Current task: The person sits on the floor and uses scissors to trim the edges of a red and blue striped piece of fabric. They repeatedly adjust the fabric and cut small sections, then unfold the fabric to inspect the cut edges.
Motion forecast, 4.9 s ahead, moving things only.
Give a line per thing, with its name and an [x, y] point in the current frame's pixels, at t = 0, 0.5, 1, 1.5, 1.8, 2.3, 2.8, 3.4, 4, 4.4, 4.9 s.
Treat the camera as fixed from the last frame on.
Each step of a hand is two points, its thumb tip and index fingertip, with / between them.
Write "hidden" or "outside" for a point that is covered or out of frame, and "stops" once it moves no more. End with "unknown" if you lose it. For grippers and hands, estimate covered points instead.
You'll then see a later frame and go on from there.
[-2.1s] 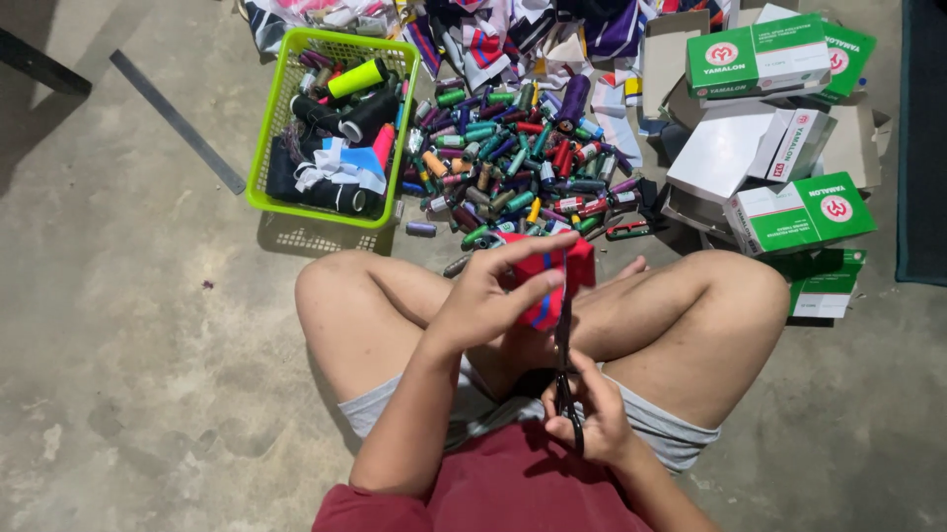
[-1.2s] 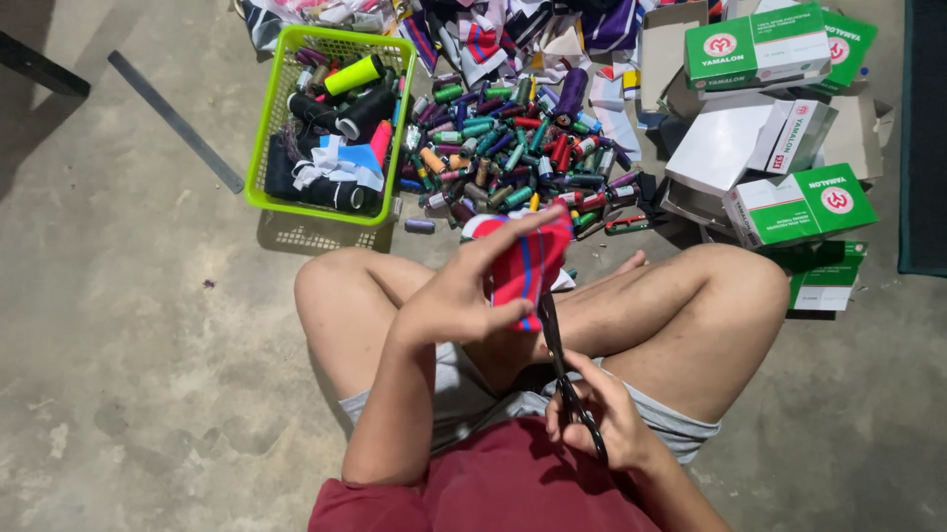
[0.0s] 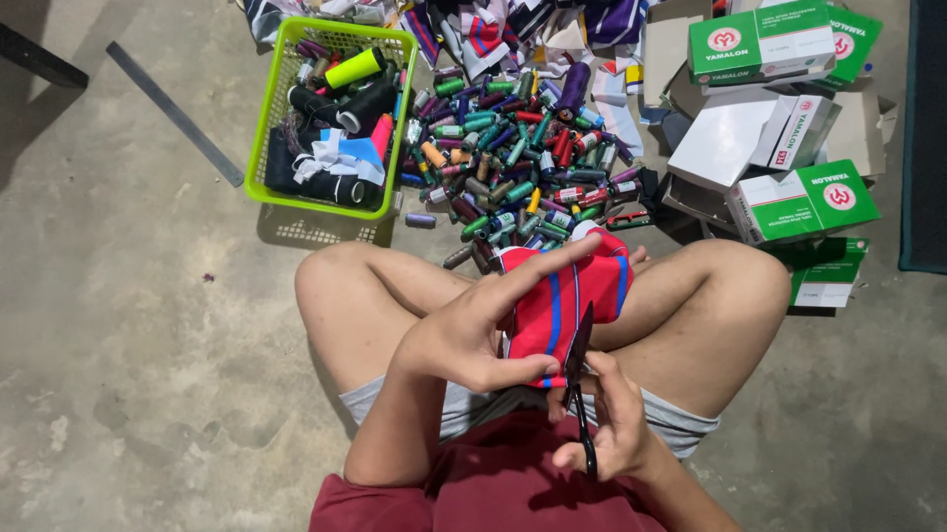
black scissors: [574, 384] [573, 385] [571, 385] [557, 349] [532, 353] [551, 351] [543, 350] [556, 360] [561, 373] stops
red and blue striped fabric strip: [553, 310] [553, 314] [549, 313] [528, 279] [506, 265] [506, 243] [510, 261] [530, 282] [543, 300] stops
left hand: [561, 367]/[582, 244] [562, 371]/[586, 247] [560, 368]/[585, 247] [537, 256]/[551, 214] [497, 256]/[514, 228] [515, 264]/[517, 195] [523, 289]/[525, 203] [547, 325]/[533, 214] [557, 350]/[551, 236] [558, 351]/[544, 236] [556, 352]/[542, 239]
right hand: [557, 464]/[575, 353] [550, 453]/[581, 358] [545, 446]/[572, 365] [553, 392]/[550, 328] [534, 379]/[521, 352] [558, 393]/[532, 338] [546, 403]/[533, 325] [549, 432]/[547, 330] [542, 448]/[555, 347] [536, 436]/[554, 345] [530, 427]/[551, 346]

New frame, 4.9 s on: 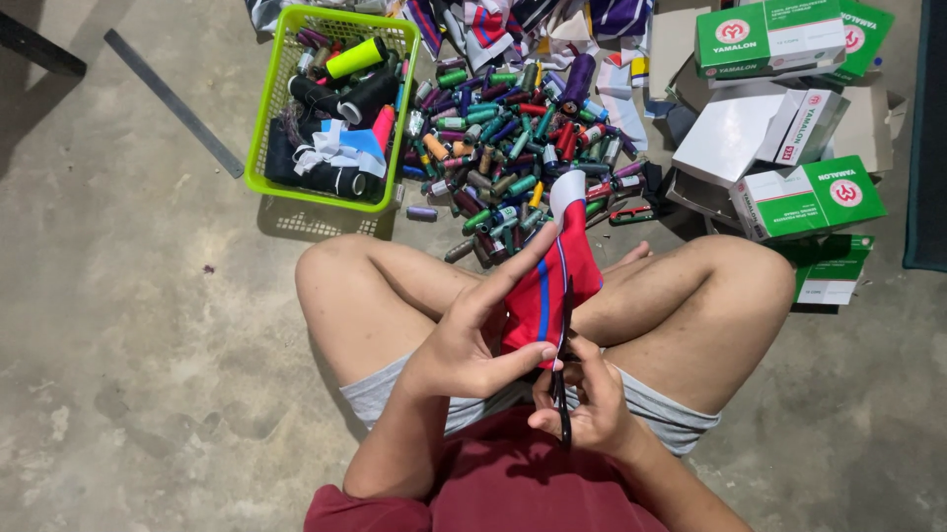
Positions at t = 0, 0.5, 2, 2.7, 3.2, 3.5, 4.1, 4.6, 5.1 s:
black scissors: [559, 369] [557, 370] [561, 357] [559, 367] [564, 383] [565, 384] stops
red and blue striped fabric strip: [542, 296] [541, 299] [538, 277] [539, 287] [544, 298] [546, 299] [546, 305] stops
left hand: [558, 347]/[546, 232] [555, 350]/[545, 235] [541, 281]/[559, 254] [549, 305]/[549, 239] [553, 334]/[553, 255] [552, 331]/[552, 256] [556, 329]/[547, 260] [555, 340]/[549, 266] [559, 337]/[558, 260]
right hand: [531, 422]/[553, 341] [530, 417]/[553, 339] [545, 421]/[556, 337] [551, 440]/[550, 344] [556, 462]/[559, 353] [555, 460]/[557, 353] [563, 470]/[562, 355] [557, 473]/[559, 364] [560, 469]/[568, 360]

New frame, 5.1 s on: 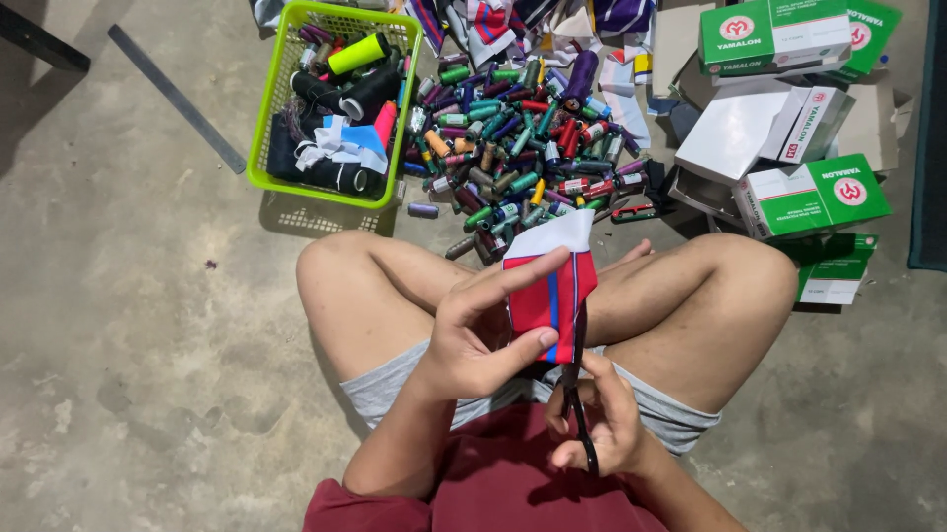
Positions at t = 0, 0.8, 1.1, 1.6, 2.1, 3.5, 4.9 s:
black scissors: [571, 381] [575, 381] [574, 380] [571, 379] [571, 377] [565, 348] [560, 350]
red and blue striped fabric strip: [549, 303] [556, 310] [555, 311] [554, 311] [553, 308] [547, 289] [539, 282]
left hand: [557, 330]/[557, 253] [562, 345]/[568, 257] [561, 346]/[568, 259] [562, 343]/[567, 258] [560, 342]/[565, 259] [523, 285]/[555, 255] [537, 282]/[521, 269]
right hand: [558, 464]/[568, 355] [559, 456]/[562, 350] [552, 446]/[555, 351] [544, 434]/[556, 350] [541, 422]/[556, 346] [541, 406]/[552, 329] [548, 424]/[544, 339]

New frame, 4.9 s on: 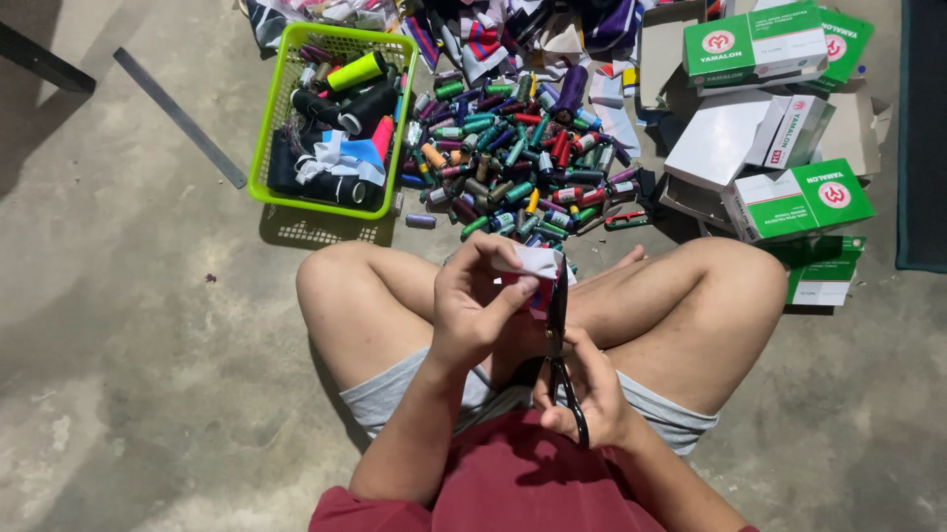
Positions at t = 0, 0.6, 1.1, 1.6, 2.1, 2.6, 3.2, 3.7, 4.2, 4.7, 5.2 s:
black scissors: [555, 349] [552, 346] [556, 347] [556, 349] [552, 346] [549, 342] [561, 277] [566, 251] [571, 227] stops
red and blue striped fabric strip: [533, 281] [533, 281] [538, 282] [536, 283] [533, 285] [529, 284] [515, 260] [559, 284] [516, 305] [544, 289] [541, 336]
left hand: [531, 281]/[515, 269] [528, 274]/[523, 271] [537, 283]/[517, 260] [536, 286]/[514, 261] [536, 286]/[508, 258] [534, 286]/[508, 259] [531, 248]/[505, 210] [557, 267]/[572, 248] [501, 246]/[511, 237] [557, 341]/[540, 351] [564, 359]/[558, 368]
right hand: [545, 420]/[540, 339] [548, 418]/[536, 330] [547, 419]/[536, 328] [551, 424]/[535, 331] [539, 427]/[536, 331] [525, 414]/[538, 331] [543, 296]/[555, 247] [545, 261]/[538, 225] [528, 320]/[527, 282] [559, 255]/[575, 226] [530, 357]/[533, 342]

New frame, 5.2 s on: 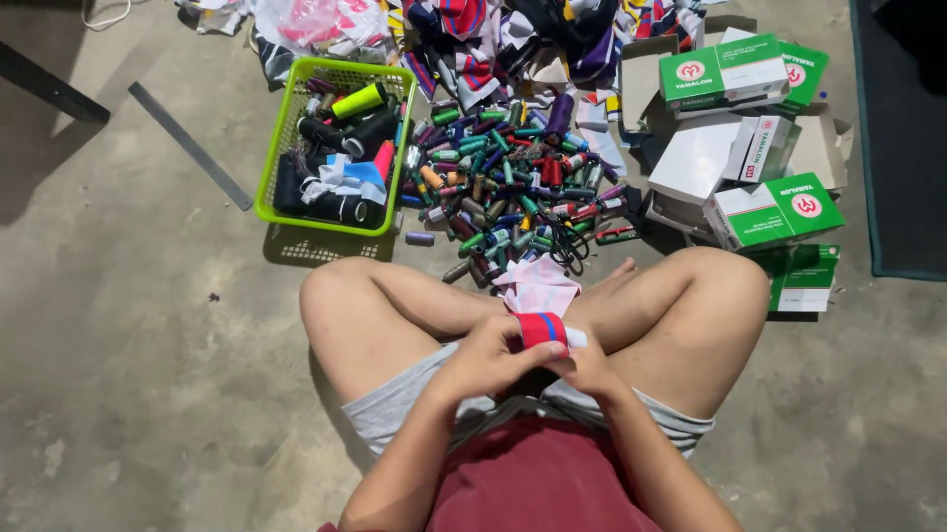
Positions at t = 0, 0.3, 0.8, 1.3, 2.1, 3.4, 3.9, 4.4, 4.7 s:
red and blue striped fabric strip: [542, 330] [523, 298] [528, 325] [527, 307] [525, 306] [515, 234] [482, 9] stops
left hand: [563, 347]/[558, 356] [520, 296]/[523, 304] [516, 308]/[509, 282] [514, 274]/[523, 267] [509, 287]/[511, 270] [481, 227]/[483, 234] [496, 229]/[486, 245] [502, 225]/[496, 243] [638, 230]/[639, 239]
right hand: [531, 357]/[534, 343] [546, 332]/[540, 316] [529, 315]/[521, 311] [528, 307]/[542, 263] [546, 279]/[534, 283] [509, 219]/[510, 207] [499, 130]/[506, 104] [603, 270]/[618, 242] [745, 273]/[774, 269]

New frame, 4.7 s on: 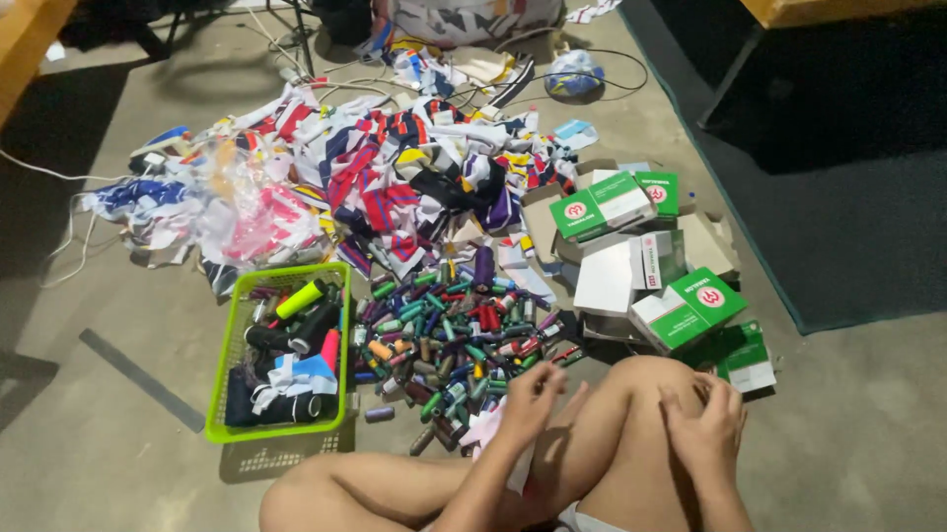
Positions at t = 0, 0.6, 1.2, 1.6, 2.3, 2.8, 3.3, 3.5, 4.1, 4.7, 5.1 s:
red and pale pink fabric offcut: [485, 430] [485, 430] [485, 430] [485, 430] [485, 430] [485, 430] [485, 430] [485, 430] [485, 430] [485, 430] [505, 455]
left hand: [561, 376]/[567, 383] [698, 387]/[697, 368] [702, 383]/[701, 366] [701, 384]/[700, 366] [699, 390]/[701, 370] [700, 392]/[702, 371] [700, 402]/[701, 375] [699, 400]/[702, 374] [697, 394]/[679, 362] [612, 446]/[614, 412] [485, 435]/[495, 428]
right hand: [668, 392]/[691, 380] [705, 418]/[709, 419] [713, 435]/[703, 415] [714, 446]/[703, 454] [714, 418]/[711, 415] [719, 445]/[708, 445] [705, 446]/[714, 453] [691, 434]/[715, 415] [686, 451]/[720, 464] outside [516, 440]/[512, 433]

